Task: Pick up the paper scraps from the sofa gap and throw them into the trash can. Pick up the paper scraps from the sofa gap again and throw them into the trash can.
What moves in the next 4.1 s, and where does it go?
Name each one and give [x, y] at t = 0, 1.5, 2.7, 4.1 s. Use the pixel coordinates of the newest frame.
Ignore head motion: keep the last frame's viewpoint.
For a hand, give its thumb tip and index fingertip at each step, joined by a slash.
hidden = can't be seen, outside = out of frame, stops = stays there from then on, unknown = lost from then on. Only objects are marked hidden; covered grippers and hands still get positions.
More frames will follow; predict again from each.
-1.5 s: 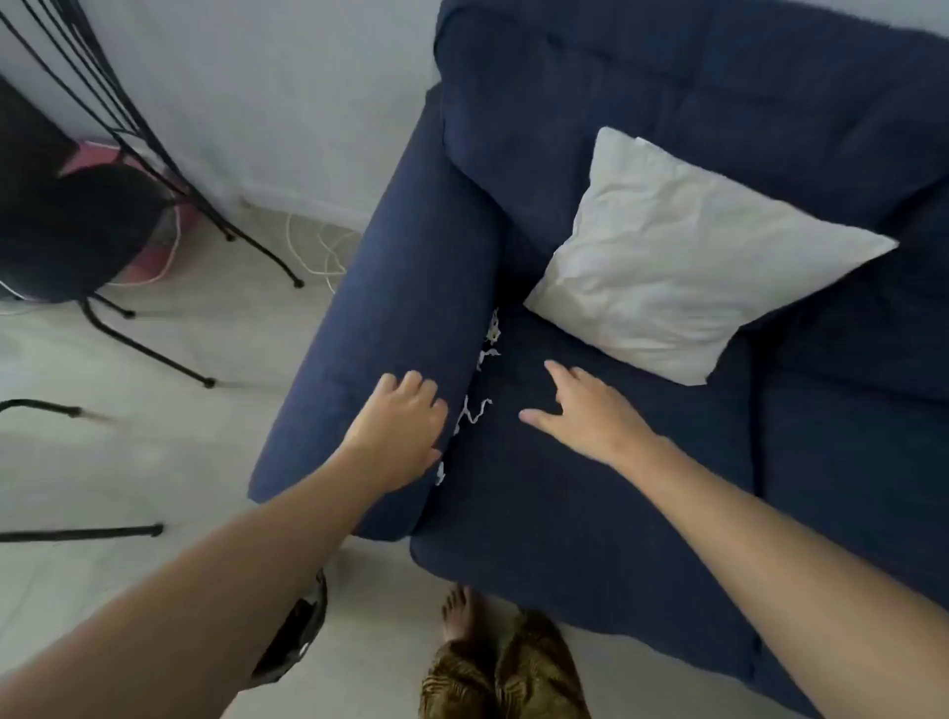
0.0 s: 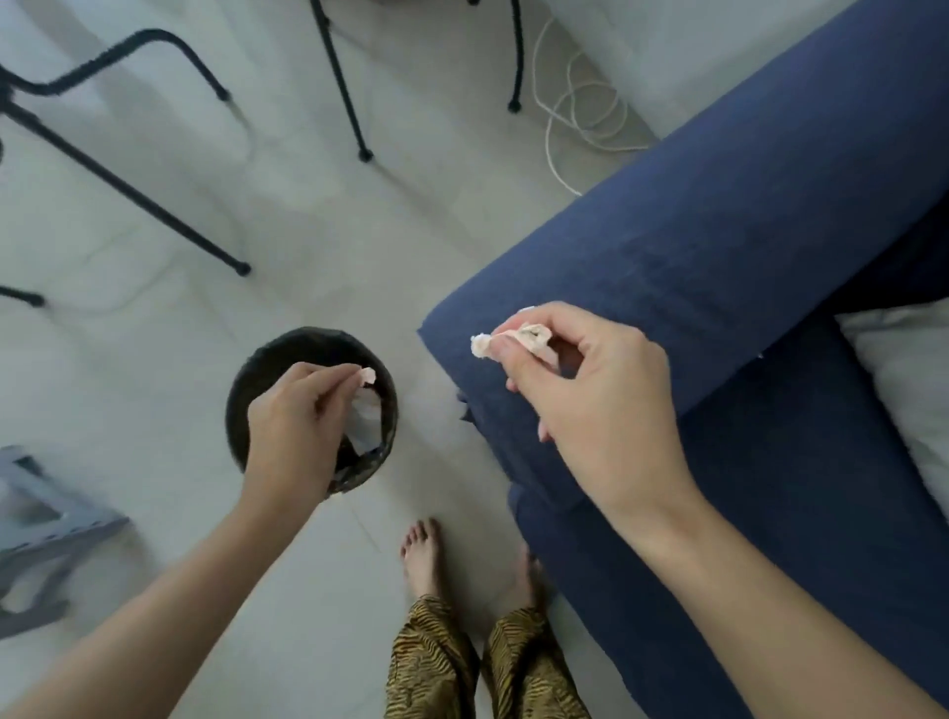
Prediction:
left hand: [356, 379]/[361, 374] [465, 276]/[426, 171] [727, 357]/[721, 351] [258, 417]/[259, 426]
right hand: [495, 338]/[496, 346] [477, 233]/[537, 115] [777, 315]/[798, 335] [349, 340]/[349, 349]

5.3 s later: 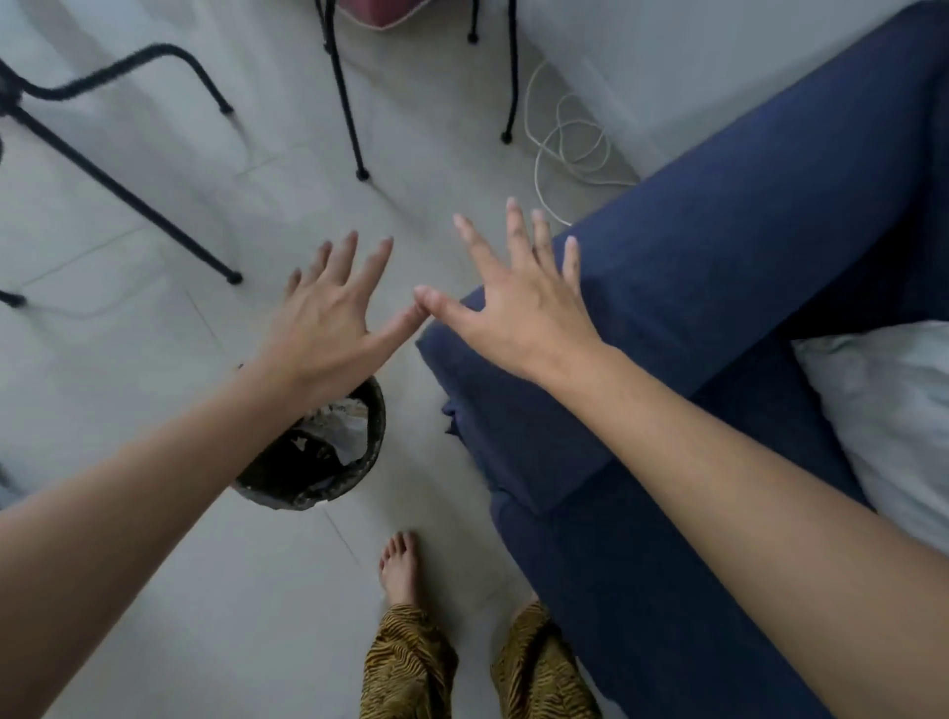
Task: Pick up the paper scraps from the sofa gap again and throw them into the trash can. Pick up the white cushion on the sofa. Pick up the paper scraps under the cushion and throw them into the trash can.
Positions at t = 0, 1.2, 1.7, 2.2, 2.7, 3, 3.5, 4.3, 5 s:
white cushion: [890, 415] outside [770, 590] [737, 567] stops
twisted white paper scrap: hidden hidden [920, 393] [920, 393] [886, 393] [873, 384] outside [334, 331] hidden
twisted white paper scrap: hidden hidden [944, 465] [944, 465] [923, 456] [927, 459] outside [467, 227] [308, 400]
left hand: [425, 299]/[386, 229] outside [887, 502]/[794, 472] [893, 429]/[798, 368] [890, 405]/[832, 369] [858, 377]/[835, 375] [934, 377]/[916, 377] [326, 352]/[331, 341] [247, 474]/[189, 432]
right hand: [422, 284]/[462, 207] outside outside outside [908, 436]/[910, 463] [922, 449]/[908, 458] outside [467, 226]/[451, 225] [334, 398]/[322, 401]

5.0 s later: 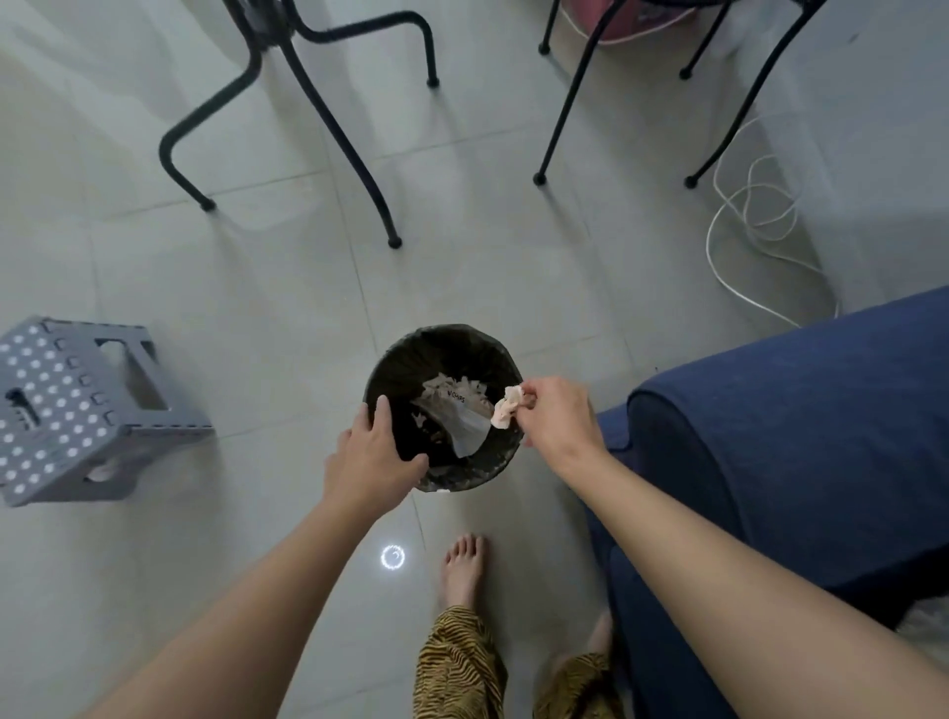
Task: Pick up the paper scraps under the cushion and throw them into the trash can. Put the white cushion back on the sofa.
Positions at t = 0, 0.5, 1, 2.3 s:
white cushion: [928, 626] [928, 626] [928, 626] outside
left hand: [425, 454]/[378, 394] [448, 439]/[389, 377] [859, 405]/[783, 284] outside
right hand: [529, 410]/[512, 408] [470, 423]/[495, 353] [883, 399]/[922, 310] outside

